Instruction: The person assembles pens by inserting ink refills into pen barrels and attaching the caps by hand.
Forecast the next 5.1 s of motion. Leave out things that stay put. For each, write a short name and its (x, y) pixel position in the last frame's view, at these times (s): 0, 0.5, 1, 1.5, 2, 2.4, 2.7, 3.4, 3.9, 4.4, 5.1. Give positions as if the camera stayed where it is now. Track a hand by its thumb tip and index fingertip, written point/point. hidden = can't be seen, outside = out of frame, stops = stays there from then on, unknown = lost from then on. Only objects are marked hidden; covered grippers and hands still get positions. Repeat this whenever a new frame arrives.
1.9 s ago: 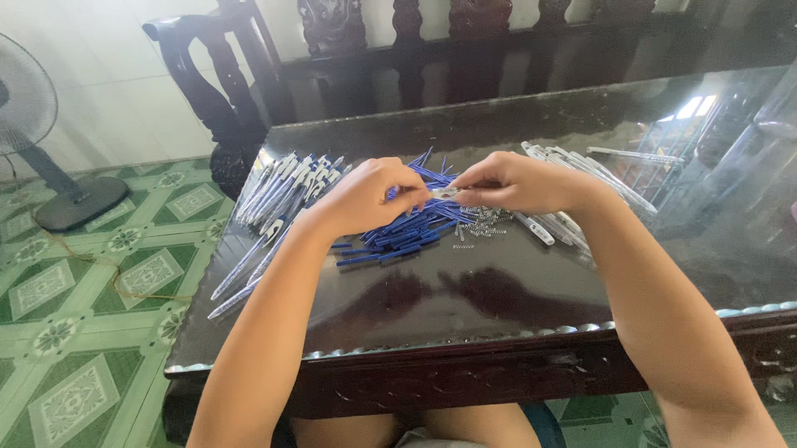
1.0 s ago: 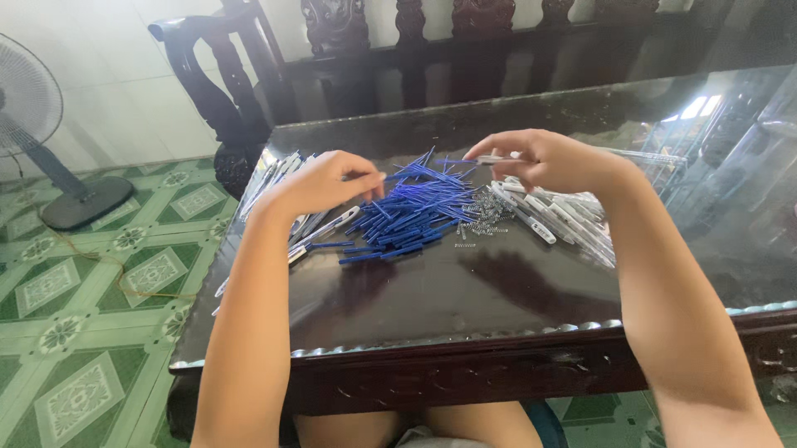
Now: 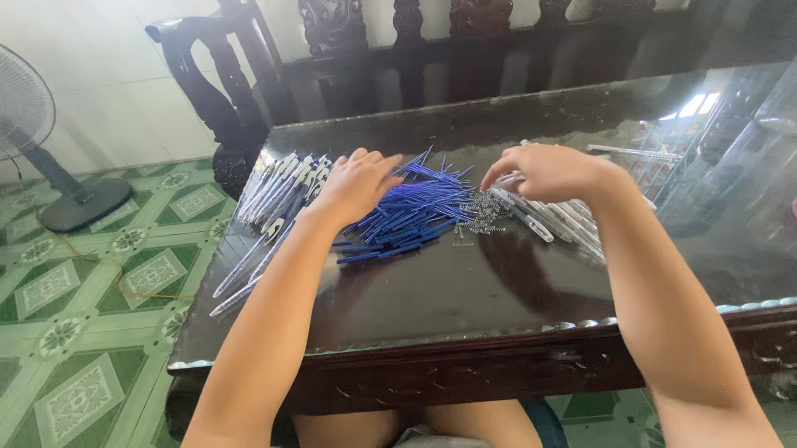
clear pen with white clip: (529, 169) (548, 163) hidden hidden hidden hidden hidden hidden hidden hidden hidden
clear pen with white clip: (321, 230) (321, 230) (318, 224) (366, 131) (405, 148) (408, 153) (411, 160) (507, 134) (501, 164) (499, 170) (531, 173)
left hand: (399, 180)/(401, 161) (335, 227)/(332, 216) (339, 219)/(319, 218) (378, 131)/(334, 48) (403, 147)/(412, 142) (410, 152)/(401, 165) (414, 157)/(402, 175) (370, 134)/(367, 162) (395, 202)/(384, 198) (448, 202)/(451, 209) (386, 177)/(381, 162)
right hand: (511, 191)/(485, 188) (524, 164)/(517, 151) (520, 169)/(514, 150) (441, 163)/(431, 149) (450, 153)/(460, 180) (449, 159)/(458, 178) (451, 169)/(452, 177) (488, 146)/(472, 122) (472, 182)/(455, 172) (458, 192)/(445, 192) (512, 191)/(485, 192)

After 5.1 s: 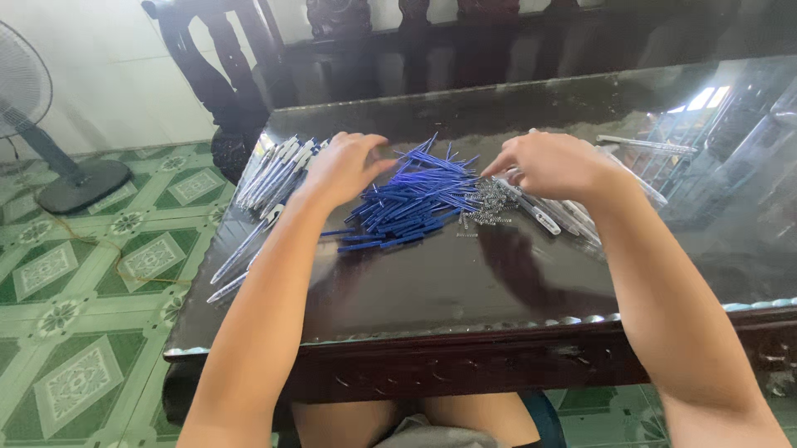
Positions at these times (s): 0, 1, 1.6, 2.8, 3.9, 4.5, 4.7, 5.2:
clear pen with white clip: hidden hidden (400, 159) (515, 138) (548, 154) (547, 166) (544, 170) hidden
left hand: (391, 163)/(386, 148) (305, 232)/(307, 222) (395, 142)/(399, 145) (370, 164)/(372, 182) (363, 152)/(359, 140) (313, 224)/(303, 211) (321, 223)/(302, 205) (306, 186)/(299, 186)
right hand: (521, 179)/(492, 180) (518, 163)/(518, 138) (413, 174)/(383, 179) (486, 139)/(466, 132) (508, 189)/(493, 186) (517, 171)/(505, 161) (515, 170)/(506, 159) (499, 157)/(495, 141)

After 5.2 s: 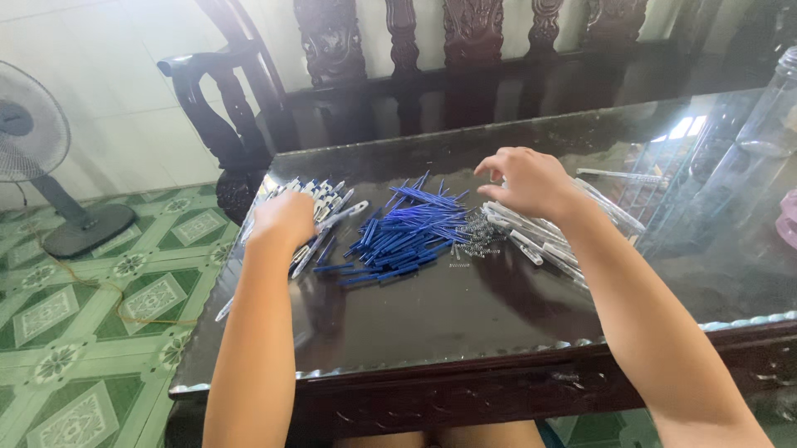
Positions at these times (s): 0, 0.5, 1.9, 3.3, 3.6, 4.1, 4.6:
clear pen with white clip: (329, 223) (461, 164) (495, 178) (525, 187) hidden hidden hidden
left hand: (308, 223)/(302, 223) (429, 221)/(421, 218) (367, 205)/(366, 221) (309, 255)/(301, 238) (301, 252)/(294, 234) (298, 233)/(292, 220) (430, 209)/(421, 208)
right hand: (485, 191)/(481, 177) (456, 148)/(433, 159) (469, 189)/(453, 178) (502, 190)/(495, 180) (490, 187)/(489, 175) (477, 176)/(475, 169) (452, 151)/(435, 167)

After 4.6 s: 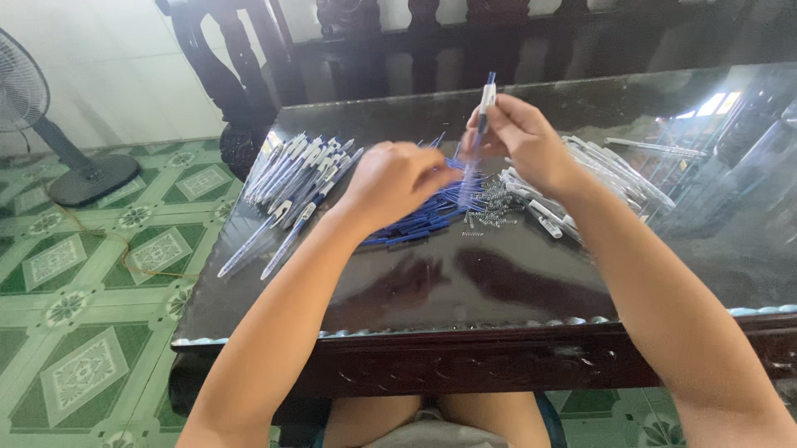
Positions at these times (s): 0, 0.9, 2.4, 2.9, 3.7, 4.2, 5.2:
clear pen with white clip: (477, 139) (477, 165) (555, 152) (554, 151) hidden hidden hidden
clear pen with white clip: hidden hidden hidden hidden (348, 167) (433, 135) (515, 148)
left hand: (453, 173)/(442, 172) (434, 171)/(421, 194) (374, 162)/(367, 146) (298, 207)/(289, 196) (341, 155)/(337, 163) (425, 139)/(432, 119) (387, 174)/(389, 179)
right hand: (483, 108)/(462, 126) (463, 179)/(442, 165) (528, 174)/(506, 167) (534, 152)/(529, 142) (469, 140)/(465, 124) (472, 126)/(456, 149) (497, 158)/(473, 148)

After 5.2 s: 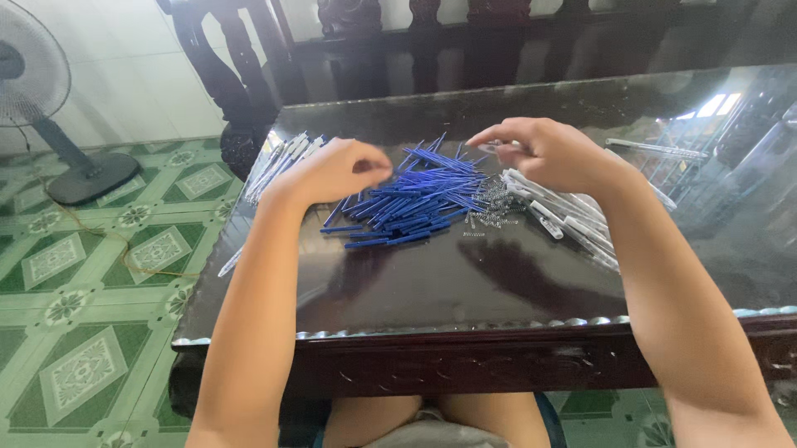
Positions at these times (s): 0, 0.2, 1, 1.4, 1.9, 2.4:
clear pen with white clip: (517, 148) (517, 163) (549, 166) (556, 151) hidden hidden
left hand: (387, 174)/(389, 179) (395, 195)/(389, 179) (404, 162)/(406, 156) (332, 181)/(323, 177) (329, 189)/(320, 174) (341, 184)/(331, 173)
right hand: (498, 158)/(474, 148) (492, 180)/(475, 162) (527, 188)/(499, 174) (539, 147)/(530, 138) (519, 140)/(523, 127) (512, 136)/(509, 124)

